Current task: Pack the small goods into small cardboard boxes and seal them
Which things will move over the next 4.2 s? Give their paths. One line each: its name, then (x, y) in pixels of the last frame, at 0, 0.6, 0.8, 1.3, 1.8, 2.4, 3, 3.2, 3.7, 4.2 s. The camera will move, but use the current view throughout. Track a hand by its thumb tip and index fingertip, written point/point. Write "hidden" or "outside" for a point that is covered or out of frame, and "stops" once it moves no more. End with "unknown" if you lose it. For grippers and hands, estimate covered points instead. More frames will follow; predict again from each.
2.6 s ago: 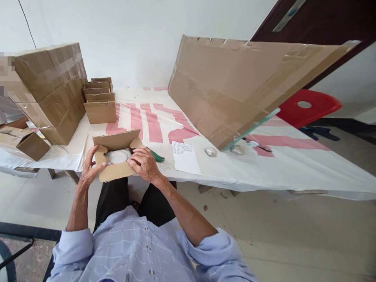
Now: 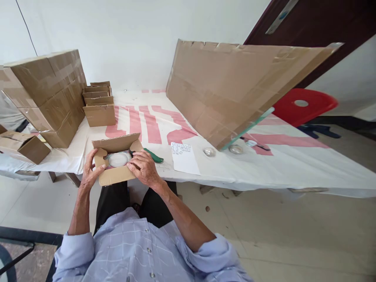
small open cardboard box: (117, 160) (118, 159) (119, 157) (120, 159) (121, 160) (129, 167) (130, 170) (132, 169) (133, 166) (134, 164)
pink and white wrapped item: (117, 159) (117, 159) (117, 159) (117, 159) (117, 159) (117, 159) (117, 159) (116, 169) (125, 166) (123, 165)
left hand: (105, 165)/(98, 150) (105, 164)/(98, 149) (105, 161)/(99, 147) (108, 173)/(101, 147) (109, 176)/(102, 149) (117, 185)/(108, 155) (115, 178)/(104, 153) (119, 181)/(104, 152) (118, 169)/(105, 150) (118, 167)/(108, 149)
right hand: (128, 163)/(127, 166) (127, 163)/(127, 166) (127, 160)/(127, 164) (129, 163)/(128, 165) (134, 162)/(131, 163) (125, 168)/(124, 168) (103, 187)/(93, 174) (122, 173)/(115, 167) (134, 170)/(126, 161) (130, 170)/(125, 162)

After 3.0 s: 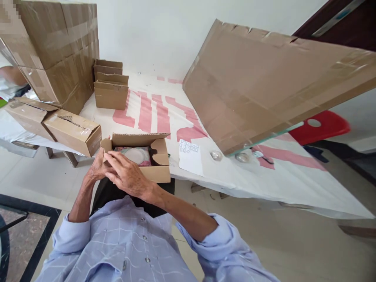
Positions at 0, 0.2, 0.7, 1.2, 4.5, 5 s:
small open cardboard box: (139, 158) (140, 158) (140, 154) (141, 153) (129, 133) (132, 136)
pink and white wrapped item: (135, 156) (129, 155) (134, 153) (132, 152) hidden (117, 99)
left hand: (121, 164)/(111, 136) (125, 168)/(111, 134) (125, 156)/(112, 133) (125, 153)/(115, 132) unknown
right hand: (108, 172)/(99, 156) (129, 160)/(122, 152) (139, 159)/(132, 149) (135, 158)/(130, 149) (143, 126)/(146, 123) (151, 133)/(155, 135)

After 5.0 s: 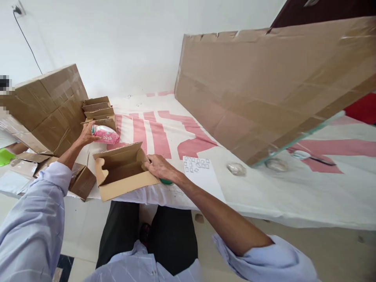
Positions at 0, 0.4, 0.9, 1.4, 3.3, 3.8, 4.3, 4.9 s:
small open cardboard box: (125, 172) (128, 170) (133, 166) (135, 150) (102, 124) (103, 115) (100, 119) (100, 119)
pink and white wrapped item: (106, 135) (93, 149) (93, 149) (93, 149) hidden hidden hidden hidden
left hand: (103, 136)/(97, 125) (92, 134)/(84, 120) (120, 191)/(116, 151) (111, 177)/(104, 158) (110, 126)/(107, 134) (112, 120)/(108, 125) (128, 119)/(125, 118) (97, 182)/(93, 175)

